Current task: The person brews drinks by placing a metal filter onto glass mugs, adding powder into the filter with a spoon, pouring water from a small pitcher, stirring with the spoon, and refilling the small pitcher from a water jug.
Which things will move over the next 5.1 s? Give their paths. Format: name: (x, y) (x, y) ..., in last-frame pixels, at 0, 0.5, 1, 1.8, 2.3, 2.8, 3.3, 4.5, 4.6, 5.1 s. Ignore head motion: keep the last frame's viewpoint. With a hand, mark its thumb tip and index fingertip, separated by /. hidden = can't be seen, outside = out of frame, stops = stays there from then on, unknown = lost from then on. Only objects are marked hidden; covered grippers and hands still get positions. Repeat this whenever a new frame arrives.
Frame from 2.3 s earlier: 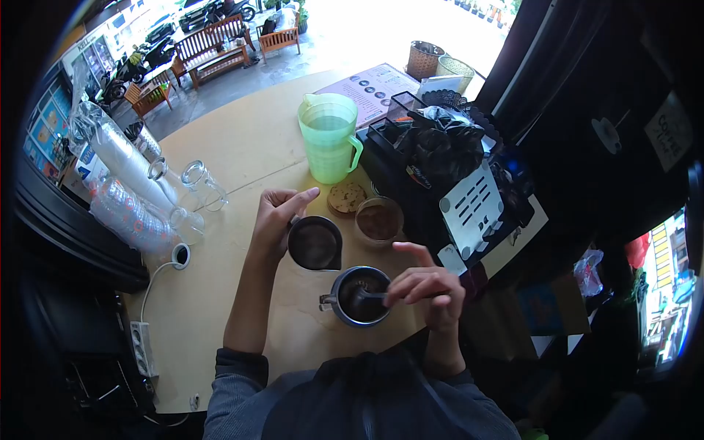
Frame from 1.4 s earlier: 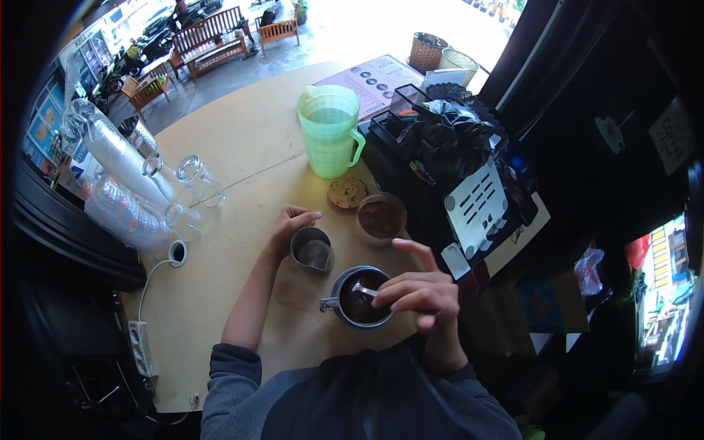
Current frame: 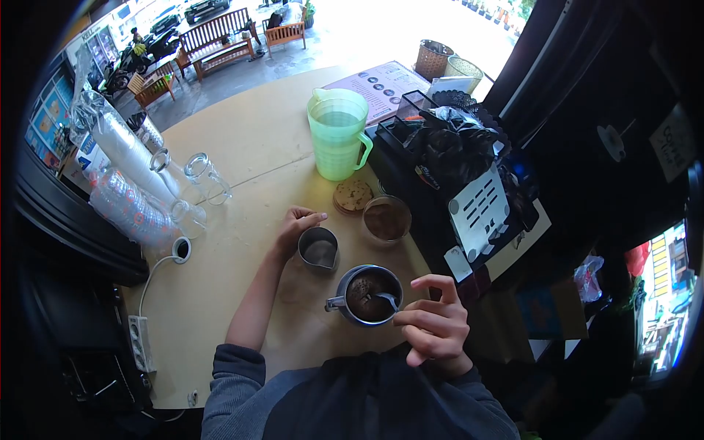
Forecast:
small steel pitcher: (318, 249) (318, 248) (331, 247) (359, 265) (363, 264) (363, 269) (361, 265) (359, 262) (357, 267) (356, 279)
metal spoon: (395, 307) (398, 296) (392, 286) (398, 286) (403, 299) (400, 305) (398, 298) (389, 299) (400, 293) (396, 292)
left hand: (326, 215)/(308, 229) (326, 217)/(307, 227) (329, 194)/(294, 221) (377, 217)/(332, 246) (375, 216)/(331, 247) (373, 220)/(329, 248) (368, 219)/(336, 245) (367, 210)/(323, 242) (367, 213)/(320, 245) (380, 237)/(325, 262)
right hand: (404, 375)/(408, 330) (462, 307)/(416, 302) (452, 318)/(410, 289) (438, 305)/(414, 291) (445, 318)/(420, 298) (446, 338)/(409, 311) (448, 330)/(413, 306) (436, 340)/(402, 306) (452, 336)/(418, 302) (456, 326)/(414, 303)

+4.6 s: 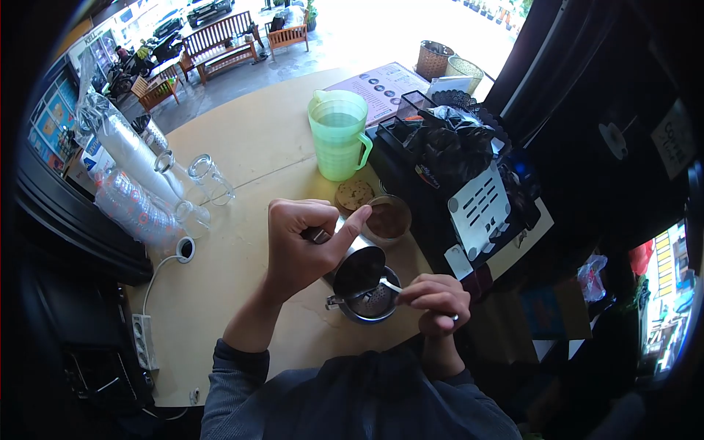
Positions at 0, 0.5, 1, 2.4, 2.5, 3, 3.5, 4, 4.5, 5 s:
small steel pitcher: (353, 262) (352, 274) (361, 269) (359, 263) (359, 262) (362, 261) (335, 241) (324, 249) stops
metal spoon: (396, 288) (393, 288) (396, 287) (391, 288) (386, 302) (392, 293) (388, 298) (380, 293) (382, 281) (392, 302)
left hand: (363, 209)/(318, 241) (376, 232)/(322, 257) (381, 222)/(331, 249) unknown
right hand: (447, 332)/(415, 298) (452, 321)/(411, 300) (457, 315)/(413, 293) (446, 324)/(409, 296) (443, 331)/(404, 303) (451, 322)/(411, 299) (428, 340)/(407, 306) (415, 341)/(397, 308) (447, 289)/(405, 289) (387, 371)/(399, 327)

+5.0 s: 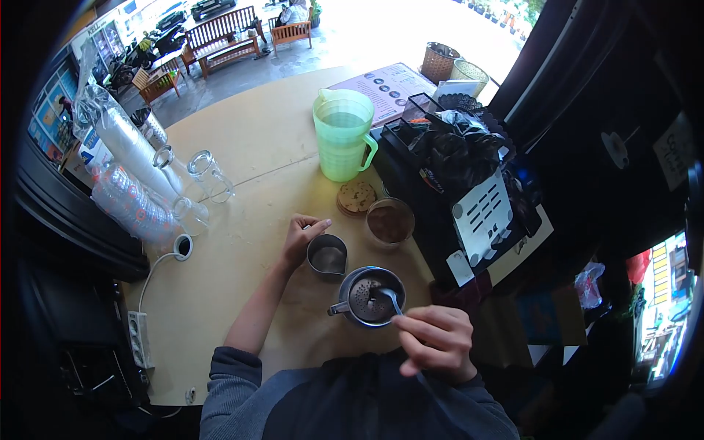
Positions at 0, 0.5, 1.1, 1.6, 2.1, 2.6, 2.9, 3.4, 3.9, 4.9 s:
small steel pitcher: (327, 255) (327, 255) (327, 256) (326, 256) (326, 256) (326, 253) (323, 237) (363, 264) (377, 274) (316, 256)
metal spoon: (397, 310) (393, 315) (393, 308) (393, 302) (390, 305) (407, 290) (407, 289) (409, 292) (410, 295) (400, 304)
left hand: (330, 221)/(316, 240) (328, 220)/(316, 240) (328, 219)/(313, 239) (329, 220)/(313, 240) (328, 219)/(311, 239) (326, 214)/(309, 234) (311, 184)/(291, 215) (379, 207)/(340, 241) (398, 230)/(360, 252) (314, 216)/(299, 236)
right hand: (392, 380)/(404, 335) (382, 390)/(394, 347) (451, 344)/(411, 318) (432, 370)/(407, 327) (430, 359)/(406, 323) (464, 328)/(422, 303) (455, 318)/(420, 297) unknown

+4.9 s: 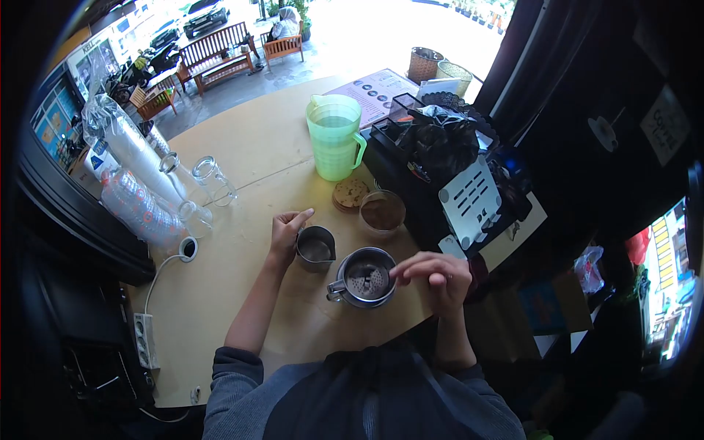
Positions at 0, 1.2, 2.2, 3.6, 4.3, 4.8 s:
metal spoon: (389, 272) (394, 269) (392, 273) (387, 203) (377, 204) (406, 220)
metal coffee filter: (367, 277) (367, 262) (367, 273) stops
left hand: (311, 210)/(298, 229) (364, 297)/(369, 226) (361, 303)/(370, 240) (290, 223)/(303, 226) (288, 227)/(299, 231) (289, 226)/(297, 234)
right hand: (432, 278)/(406, 273) (446, 292)/(413, 276) (430, 299)/(410, 281) (383, 193)/(388, 201) (375, 192)/(378, 201) (454, 214)/(431, 222)

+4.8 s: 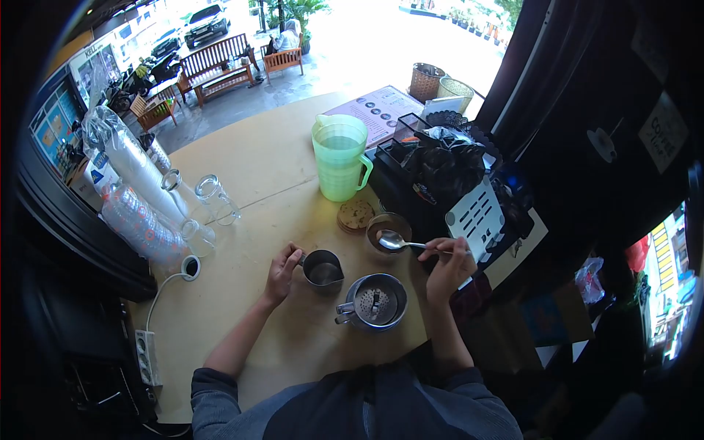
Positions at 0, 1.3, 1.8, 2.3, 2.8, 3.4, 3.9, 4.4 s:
small steel pitcher: (322, 269) (351, 272) (364, 275) (370, 275) (362, 279) (365, 280) stops
metal spoon: (414, 244) (411, 308) (417, 308) (418, 306) (406, 310) (402, 300) (395, 299) (396, 293)
left hand: (295, 249)/(303, 256) (344, 240)/(313, 255) (367, 252)/(331, 256) (372, 255)/(342, 255) (360, 254)/(324, 262) (368, 260)/(333, 262) (365, 256)/(329, 259) (371, 260)/(338, 261)
right hand: (462, 238)/(439, 245) (456, 343)/(433, 316) (463, 339)/(440, 313) (462, 332)/(441, 312) (414, 354)/(418, 323) (424, 345)/(416, 315) (441, 329)/(412, 310) (439, 325)/(411, 304)

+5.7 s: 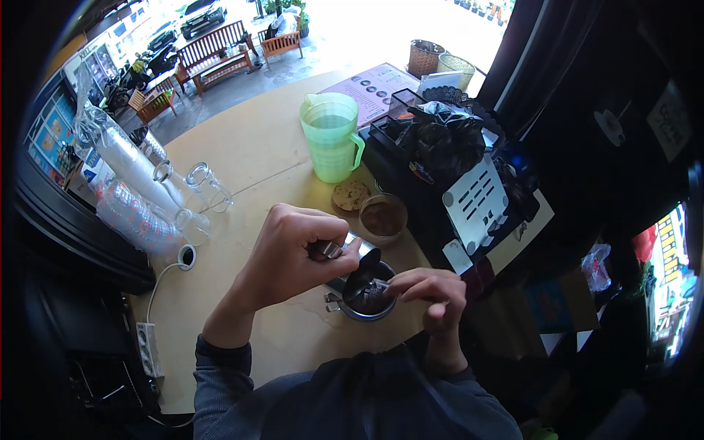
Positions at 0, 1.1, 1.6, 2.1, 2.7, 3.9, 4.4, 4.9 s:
left hand: (354, 249)/(320, 249) (358, 254)/(336, 249) (357, 253)/(330, 251) (354, 254)/(327, 254) (366, 263)/(333, 265) (353, 250)/(322, 257) (355, 245)/(321, 251) (345, 243)/(315, 241)
right hand: (440, 315)/(404, 294) (415, 338)/(404, 303) (398, 353)/(404, 311) (421, 341)/(403, 305) (429, 339)/(408, 304) (438, 328)/(412, 295) (434, 315)/(405, 291) (443, 330)/(408, 301)

